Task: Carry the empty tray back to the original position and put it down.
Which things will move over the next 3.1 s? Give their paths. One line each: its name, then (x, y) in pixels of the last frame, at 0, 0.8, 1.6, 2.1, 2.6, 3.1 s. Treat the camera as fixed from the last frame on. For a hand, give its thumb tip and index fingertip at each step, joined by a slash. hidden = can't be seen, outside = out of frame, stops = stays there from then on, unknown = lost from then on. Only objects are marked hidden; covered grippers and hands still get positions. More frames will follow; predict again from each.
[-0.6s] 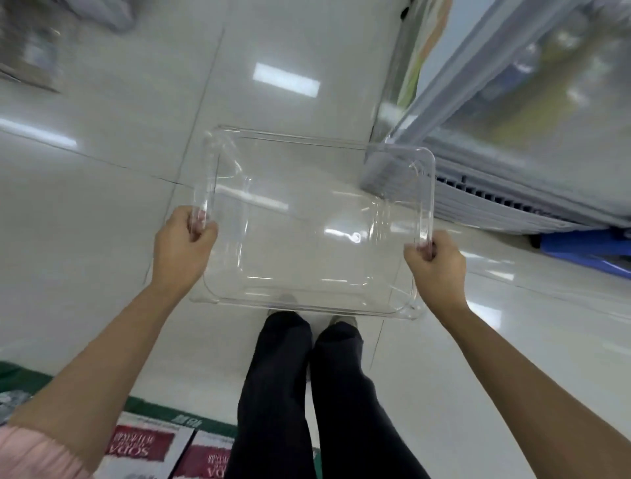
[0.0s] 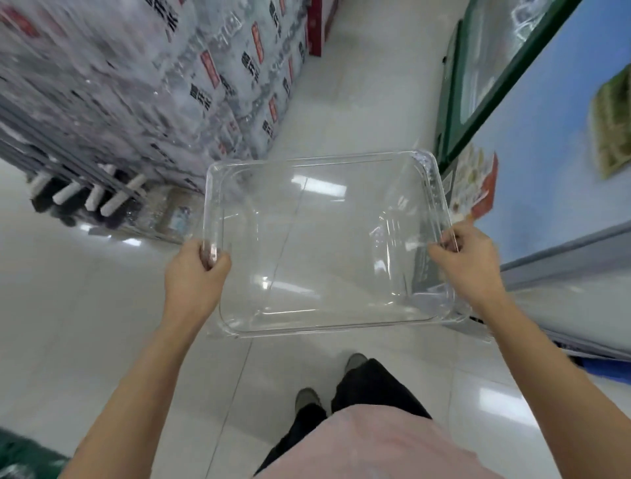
clear plastic tray: (328, 245) outside outside outside outside outside
left hand: (221, 252)/(214, 259) outside outside outside outside outside
right hand: (433, 248)/(442, 252) outside outside outside outside outside

